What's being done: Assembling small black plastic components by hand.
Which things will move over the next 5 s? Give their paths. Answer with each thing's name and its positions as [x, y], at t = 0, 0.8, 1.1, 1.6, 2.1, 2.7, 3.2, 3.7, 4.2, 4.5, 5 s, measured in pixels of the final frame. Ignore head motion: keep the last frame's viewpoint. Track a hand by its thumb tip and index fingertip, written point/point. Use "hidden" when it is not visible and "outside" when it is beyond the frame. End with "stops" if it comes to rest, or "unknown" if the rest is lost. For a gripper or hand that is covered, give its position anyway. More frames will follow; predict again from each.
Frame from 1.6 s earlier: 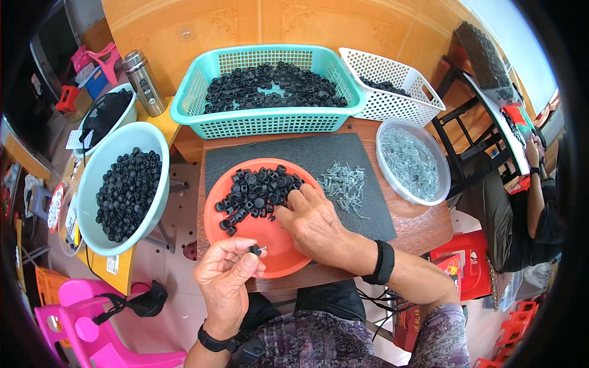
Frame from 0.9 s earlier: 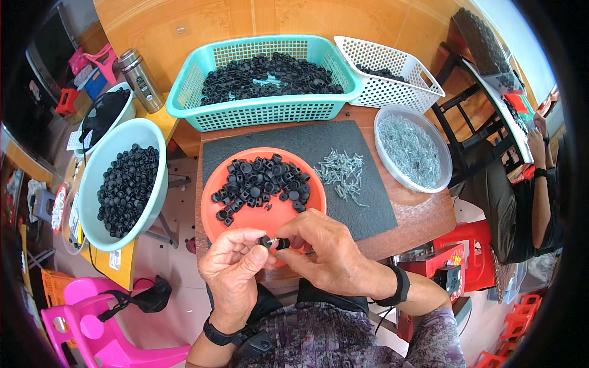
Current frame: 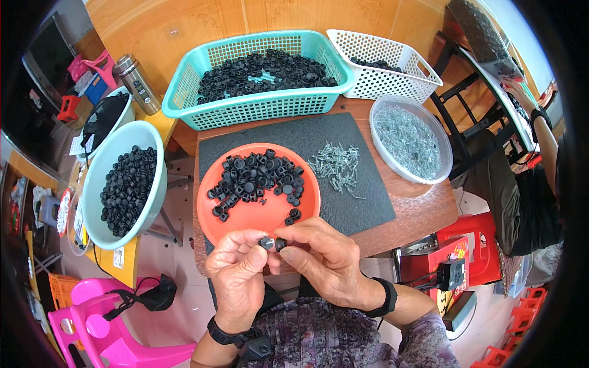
small black disc with metal pin: [267, 243] [273, 247] [277, 248] [277, 248] [280, 245] [284, 246] [283, 246] [283, 248] [286, 248] [290, 247] [293, 245]
black plastic cup-shaped housing: [281, 244] [291, 241] [291, 240] [289, 245] [290, 242] [290, 241] [289, 243] [290, 244] [292, 243] [296, 243] [297, 242]
left hand: [259, 249]/[259, 236] [276, 254]/[264, 239] [278, 257]/[272, 241] [279, 253]/[271, 241] [285, 249]/[276, 239] [285, 251]/[276, 241] [282, 252]/[275, 240] [289, 255]/[278, 239] [292, 257]/[281, 239] [295, 257]/[283, 239] [300, 256]/[288, 235]
right hand: [287, 258]/[284, 233] [301, 240]/[287, 230] [303, 237]/[288, 231] [298, 243]/[286, 232] [297, 243]/[286, 229] [299, 244]/[289, 229] [298, 244]/[288, 229] [297, 249]/[289, 230] [299, 248]/[291, 231] [304, 242]/[296, 231] [306, 240]/[297, 233]

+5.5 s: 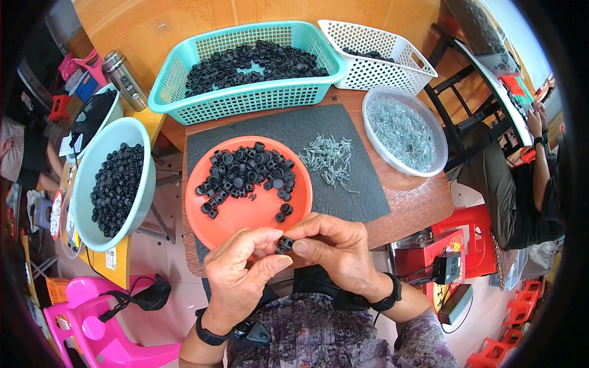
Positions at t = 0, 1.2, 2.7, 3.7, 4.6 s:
left hand: [289, 258]/[275, 234] [298, 261]/[287, 243] [306, 258]/[283, 246] [246, 233]/[238, 220] [265, 230]/[260, 222]
right hand: [298, 245]/[289, 237] [302, 247]/[299, 244] [299, 251]/[298, 247] [388, 51]/[392, 40] [353, 196]/[355, 191]

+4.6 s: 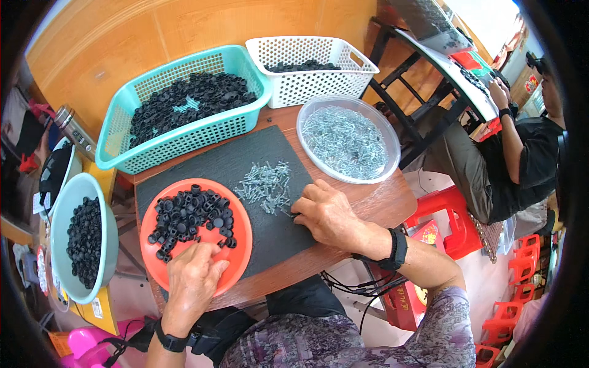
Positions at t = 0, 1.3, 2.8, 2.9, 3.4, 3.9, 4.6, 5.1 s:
small black plastic disc: hidden [226, 278] [218, 286] [219, 286] [222, 287] [206, 279] [193, 278] [184, 278]
thin metal pin: [293, 215] [223, 277] [212, 290] [211, 290] [206, 286] [201, 282] [188, 279] [179, 277]
left hand: [220, 265]/[213, 259] [231, 285]/[222, 272] [213, 292]/[212, 277] [215, 292]/[212, 277] [219, 292]/[217, 279] [203, 282]/[203, 272] unknown
right hand: [302, 217]/[303, 212] [234, 271]/[233, 258] [229, 290]/[230, 281] [229, 291]/[231, 281] [231, 293]/[230, 284] [234, 266]/[220, 253] [223, 236]/[223, 231] [224, 249]/[222, 244]

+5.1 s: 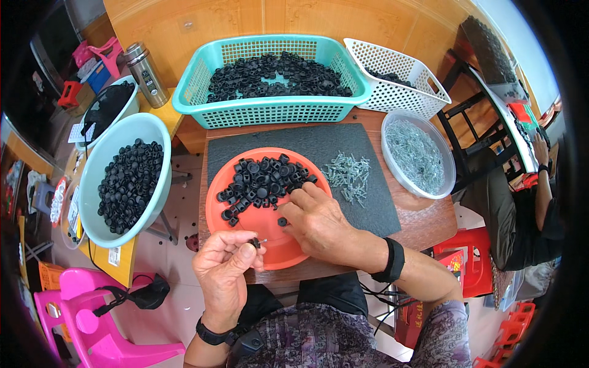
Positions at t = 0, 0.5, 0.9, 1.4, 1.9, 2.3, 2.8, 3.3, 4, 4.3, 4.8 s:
small black plastic disc: [254, 244] [253, 243] [252, 243] [253, 245] [254, 243] [263, 246] [278, 253] [281, 253] [286, 251] stops
thin metal pin: [263, 241] [262, 240] [261, 241] [261, 242] [263, 239] [271, 243] [286, 250] hidden hidden hidden hidden
black plastic cup-shaped housing: hidden hidden hidden hidden hidden [290, 238] [297, 242] [292, 246] [293, 248] stops
left hand: [249, 244]/[249, 237] [248, 245]/[246, 235] [247, 244]/[244, 236] [247, 244]/[246, 238] [249, 244]/[247, 234] [256, 249]/[255, 238] [275, 257]/[268, 245] [282, 258]/[273, 247] [291, 260]/[280, 246] [294, 265]/[277, 240] [297, 264]/[282, 243]
right hand: [291, 225]/[292, 219] [300, 217]/[298, 210] [312, 211]/[304, 202] [306, 206]/[302, 201] [302, 212]/[296, 203] [294, 248]/[287, 230] [305, 247]/[294, 230] [299, 253]/[292, 232] [298, 256]/[294, 235] [299, 258]/[296, 242] [304, 256]/[300, 243]

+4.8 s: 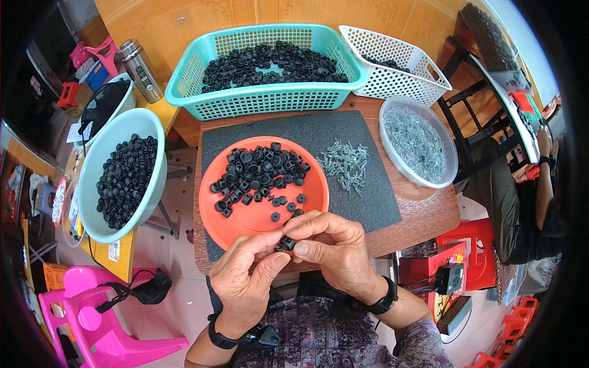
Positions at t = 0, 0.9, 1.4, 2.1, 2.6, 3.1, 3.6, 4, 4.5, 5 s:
small black plastic disc: [281, 247] [288, 247] [289, 246] [290, 248] [292, 248] [294, 249] [294, 248] [292, 246] hidden hidden
black plastic cup-shaped housing: [287, 243] [293, 244] [294, 243] [294, 245] [296, 246] [297, 247] [297, 247] [295, 245] [297, 250] [295, 256]
left hand: [290, 256]/[275, 234] [296, 256]/[278, 231] [298, 258]/[280, 230] [297, 259]/[285, 233] [304, 258]/[286, 234] [299, 259]/[287, 233] [301, 257]/[287, 233] [300, 254]/[285, 233] [301, 261]/[286, 235] [304, 264]/[286, 241]
right hand: [297, 248]/[293, 234] [304, 248]/[303, 235] [306, 246]/[303, 235] [306, 247]/[303, 235] [309, 246]/[305, 236] [308, 246]/[306, 237] [308, 247]/[305, 238] [306, 244]/[305, 237] [305, 247]/[305, 241] [304, 253]/[303, 246]

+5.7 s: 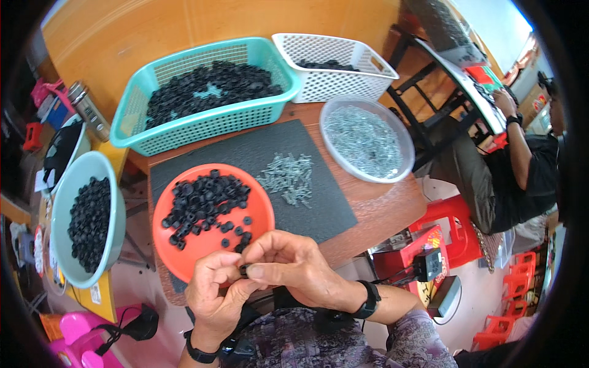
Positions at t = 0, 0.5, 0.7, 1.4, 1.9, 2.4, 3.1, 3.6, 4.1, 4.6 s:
black plastic cup-shaped housing: [245, 270] [347, 65] hidden hidden hidden hidden hidden hidden hidden hidden
small black plastic disc: [225, 243] [225, 243] [225, 243] hidden hidden [221, 253] [231, 263] [233, 266] [229, 273] [229, 275]
thin metal pin: hidden hidden hidden hidden hidden [294, 224] hidden hidden [240, 258] [239, 270]
left hand: [260, 279]/[234, 258] [210, 260]/[201, 250] [217, 256]/[211, 244] [226, 254]/[225, 250] [225, 261]/[222, 253] [228, 259]/[219, 251] [228, 266]/[227, 256] [234, 270]/[228, 260] [230, 280]/[224, 263] [231, 284]/[225, 265]
right hand: [255, 264]/[249, 255] [349, 66]/[347, 64] [348, 57]/[351, 51] [321, 193]/[321, 188] [310, 208]/[317, 204] [303, 230]/[300, 220] [241, 267]/[237, 256] [247, 266]/[240, 256] [251, 261]/[246, 253] [251, 276]/[244, 262]

